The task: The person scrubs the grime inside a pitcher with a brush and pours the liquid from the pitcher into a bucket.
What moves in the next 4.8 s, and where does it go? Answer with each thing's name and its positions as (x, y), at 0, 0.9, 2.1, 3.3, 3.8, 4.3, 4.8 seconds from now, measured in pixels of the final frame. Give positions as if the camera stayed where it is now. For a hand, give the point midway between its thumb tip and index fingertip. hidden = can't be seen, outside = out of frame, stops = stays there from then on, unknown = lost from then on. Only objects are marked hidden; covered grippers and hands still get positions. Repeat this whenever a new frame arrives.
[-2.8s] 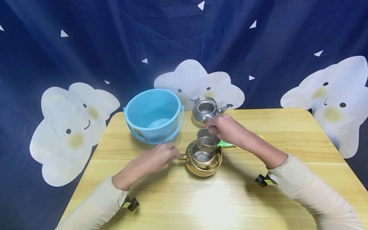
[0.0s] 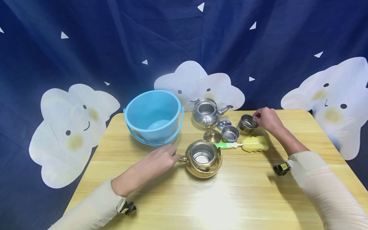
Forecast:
right hand: (254, 118) (253, 121) (244, 136) (232, 154) (230, 149) (231, 148) (232, 147)

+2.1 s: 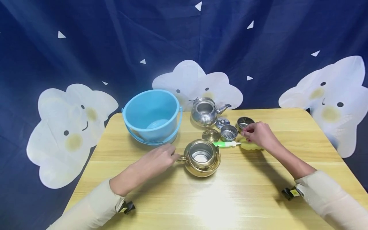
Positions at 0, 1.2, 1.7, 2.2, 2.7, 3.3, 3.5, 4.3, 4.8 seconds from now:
yellow sponge brush with green handle: (238, 144) (238, 144) (239, 143) (238, 143) (239, 142) (240, 143) (242, 144) (250, 145) (256, 141)
right hand: (242, 134) (231, 153) (228, 148) (230, 146) (231, 146) (231, 144) (233, 145) (244, 145) (252, 144)

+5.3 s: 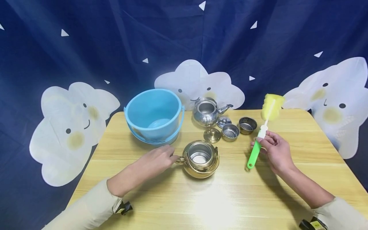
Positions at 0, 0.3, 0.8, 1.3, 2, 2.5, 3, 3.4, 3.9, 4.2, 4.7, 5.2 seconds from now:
yellow sponge brush with green handle: (263, 131) (261, 127) (240, 133) (237, 138) (231, 137) (217, 136) (210, 139) (207, 144) (202, 144) (200, 150) (198, 153) (197, 157)
right hand: (260, 136) (258, 133) (249, 138) (243, 139) (238, 132) (218, 133) (209, 137) (209, 136) (204, 138) (211, 139) (214, 148) (202, 142)

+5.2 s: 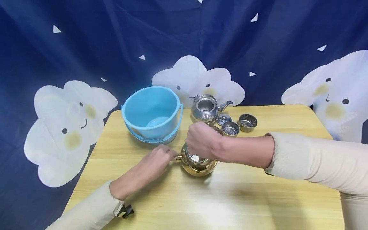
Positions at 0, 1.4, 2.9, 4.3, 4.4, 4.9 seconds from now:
yellow sponge brush with green handle: (195, 157) (200, 154) (205, 147) (217, 140) (220, 138) (224, 131)
right hand: (201, 141) (211, 147) (223, 139) (232, 134) (234, 133) (242, 125)

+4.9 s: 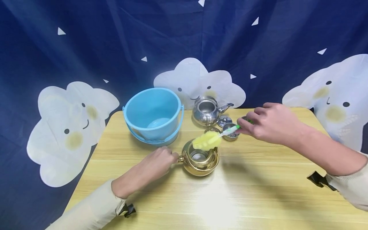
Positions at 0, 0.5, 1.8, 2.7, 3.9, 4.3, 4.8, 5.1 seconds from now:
yellow sponge brush with green handle: hidden (240, 133) (255, 131) (253, 143) (253, 146) (254, 147) (249, 147) (249, 147)
right hand: (243, 126) (247, 122) (268, 132) (263, 143) (264, 149) (261, 146) (246, 144) (232, 143)

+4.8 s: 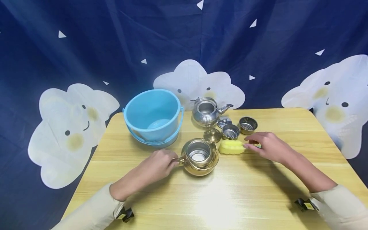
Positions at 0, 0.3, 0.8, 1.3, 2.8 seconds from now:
gold metal teapot: (200, 158) (199, 157) (199, 157) (199, 157) (189, 95)
left hand: (177, 162) (177, 162) (177, 162) (179, 163) (161, 102)
right hand: (245, 144) (231, 143) (216, 145) (216, 149) (211, 83)

